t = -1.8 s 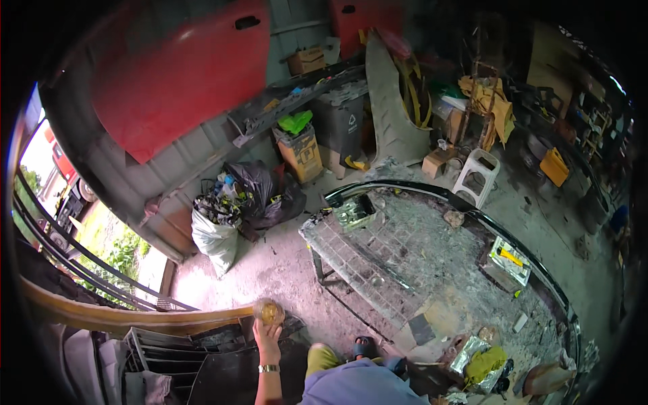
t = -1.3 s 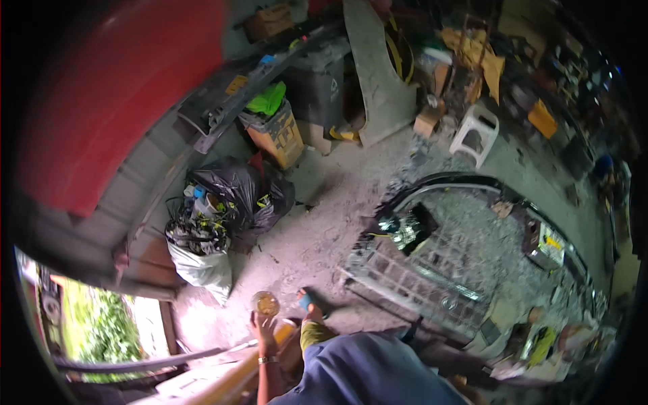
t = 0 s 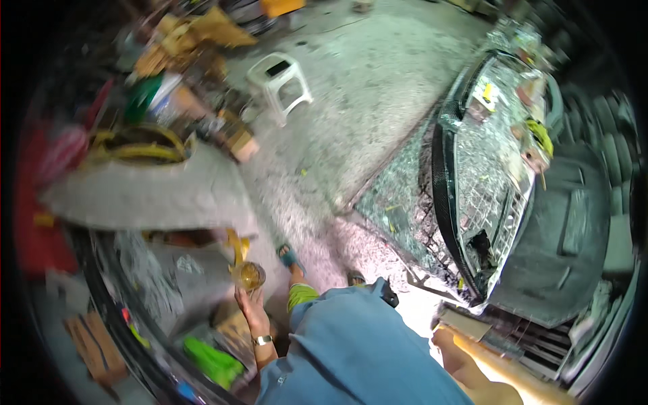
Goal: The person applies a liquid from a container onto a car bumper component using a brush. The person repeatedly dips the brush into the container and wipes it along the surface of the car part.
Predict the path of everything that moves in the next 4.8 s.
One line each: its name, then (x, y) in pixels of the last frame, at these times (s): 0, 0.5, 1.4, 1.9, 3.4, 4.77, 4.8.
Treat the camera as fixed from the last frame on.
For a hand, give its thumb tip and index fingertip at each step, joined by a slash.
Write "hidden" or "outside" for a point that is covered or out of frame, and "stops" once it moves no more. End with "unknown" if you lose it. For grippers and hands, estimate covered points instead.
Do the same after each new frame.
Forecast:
clear cup of amber resin: (249, 275) (268, 120) (391, 82) (405, 89) (393, 94) hidden hidden
paintbrush with orange bristles: hidden hidden (376, 90) (403, 74) (410, 125) (418, 111) (419, 111)
left hand: (240, 290)/(240, 280) (254, 117)/(258, 115) (387, 74)/(394, 75) (399, 79)/(407, 80) (396, 87)/(400, 89) stops
right hand: (433, 337)/(435, 336) (326, 311)/(328, 311) (370, 89)/(373, 92) (400, 73)/(403, 75) (403, 126)/(405, 129) (415, 104)/(417, 110) (416, 104)/(417, 111)

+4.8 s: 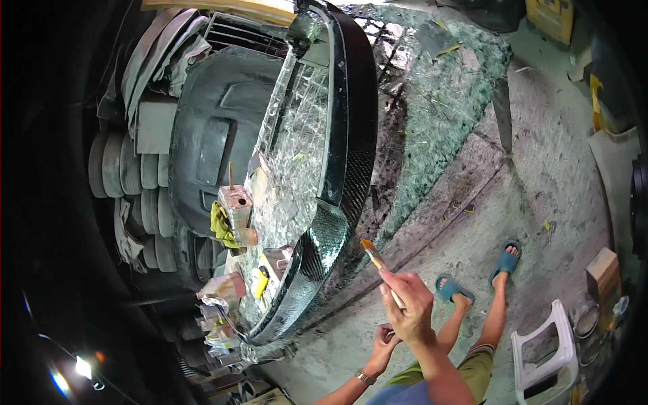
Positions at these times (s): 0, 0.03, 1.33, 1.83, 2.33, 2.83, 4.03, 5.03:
paintbrush with orange bristles: (382, 268) (380, 268) (451, 280) (468, 269) (419, 228) (393, 217) (394, 227) (404, 237)
right hand: (382, 286)/(383, 270) (380, 284)/(382, 268) (458, 285)/(455, 273) (478, 274)/(475, 264) (433, 226)/(430, 220) (402, 210)/(401, 204) (410, 229)/(404, 217) (417, 244)/(412, 232)

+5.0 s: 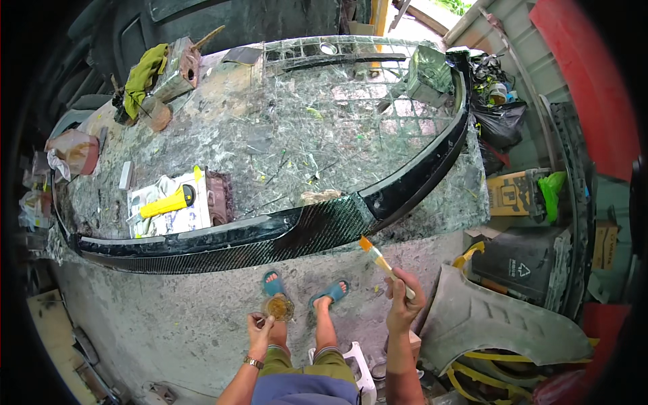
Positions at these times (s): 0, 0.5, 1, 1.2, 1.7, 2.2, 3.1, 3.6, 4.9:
clear cup of amber resin: (278, 308) (272, 307) (271, 323) (276, 328) (235, 358) (190, 389) (86, 309) (77, 287) (92, 296)
paintbrush with orange bristles: (386, 266) (419, 255) (422, 313) (421, 312) (385, 319) (279, 335) (69, 316) (70, 294) (85, 271)
left hand: (270, 316)/(262, 314) (261, 314)/(255, 313) (259, 331)/(252, 329) (264, 337)/(257, 334) (229, 372)/(226, 364) (188, 397)/(190, 393) (84, 316)/(84, 314) (76, 294)/(73, 285) (86, 296)/(86, 291)
right hand: (397, 277)/(395, 267) (435, 264)/(431, 254) (435, 314)/(429, 308) (433, 314)/(427, 308) (401, 322)/(395, 312) (275, 334)/(274, 328) (70, 318)/(68, 312) (70, 296)/(69, 291) (87, 281)/(87, 276)

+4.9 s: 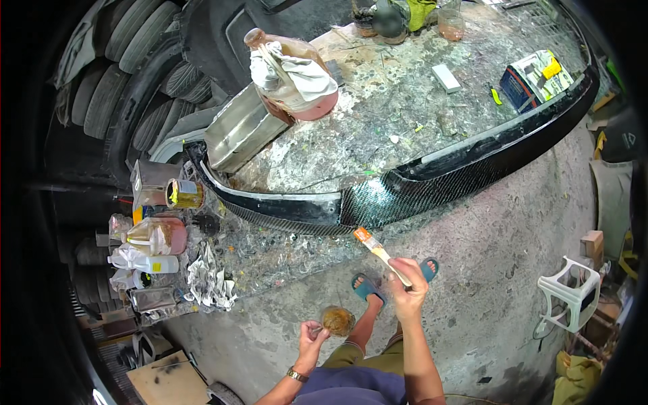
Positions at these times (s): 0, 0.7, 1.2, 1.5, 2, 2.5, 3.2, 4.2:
clear cup of amber resin: (337, 321) (338, 320) (334, 321) (331, 320) (329, 323) (326, 323) (318, 322) (342, 318)
paintbrush with orange bristles: (382, 255) (393, 255) (390, 259) (383, 261) (389, 261) (367, 267) (337, 259) (368, 256)
left hand: (325, 328)/(317, 322) (327, 327)/(318, 320) (323, 329)/(314, 321) (320, 328)/(311, 320) (317, 329)/(310, 321) (314, 329)/(307, 321) (309, 328)/(303, 320) (325, 324)/(318, 311)
right hand: (389, 273)/(391, 261) (400, 272)/(403, 260) (402, 274)/(400, 262) (397, 273)/(395, 262) (398, 276)/(399, 263) (362, 286)/(371, 270) (330, 282)/(337, 265) (369, 277)/(372, 261)

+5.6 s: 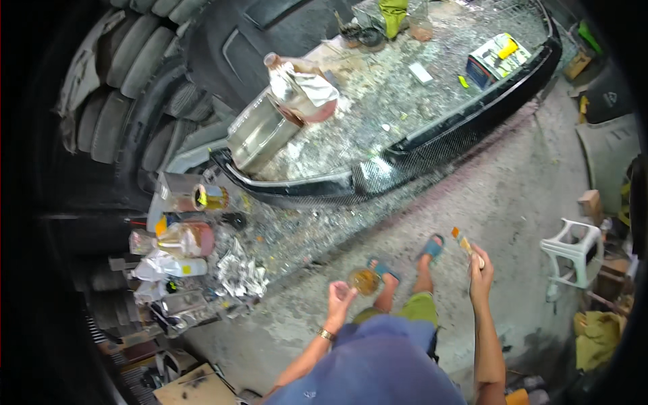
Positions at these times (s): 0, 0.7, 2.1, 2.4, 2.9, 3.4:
clear cup of amber resin: (363, 281) (381, 267) (577, 220) (603, 179) (604, 141) (607, 130)
paintbrush with orange bristles: (467, 246) hidden (589, 283) (619, 263) (628, 150) (607, 138)
left hand: (355, 289)/(346, 283) (363, 270)/(360, 262) (575, 218)/(563, 208) (600, 173)/(592, 168) (604, 139)/(592, 134) (606, 127)/(595, 123)
right hand: (475, 254)/(471, 248) (475, 366)/(475, 365) (591, 289)/(591, 285) (621, 273)/(620, 270) unknown

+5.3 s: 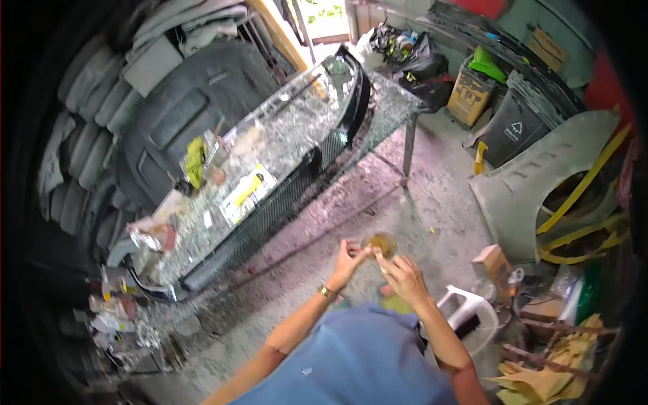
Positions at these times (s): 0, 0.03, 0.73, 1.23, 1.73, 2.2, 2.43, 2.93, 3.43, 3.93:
clear cup of amber resin: (381, 246) (379, 247) (350, 228) (333, 246) hidden hidden hidden hidden (351, 238) (373, 223)
paintbrush with orange bristles: (382, 257) (380, 261) (406, 212) (356, 166) (348, 168) (356, 160) (353, 162) (359, 158) (346, 166) (440, 195)
left hand: (368, 248)/(358, 239) (367, 250)/(357, 240) (342, 226)/(335, 226) (326, 245)/(318, 243) unknown
right hand: (387, 276)/(384, 256) (381, 275)/(378, 259) (415, 215)/(412, 213) (358, 171)/(359, 167) (347, 177)/(352, 169) (355, 170)/(360, 161) (351, 172)/(356, 162) (359, 164)/(362, 158) (346, 171)/(348, 166) (447, 196)/(443, 192)

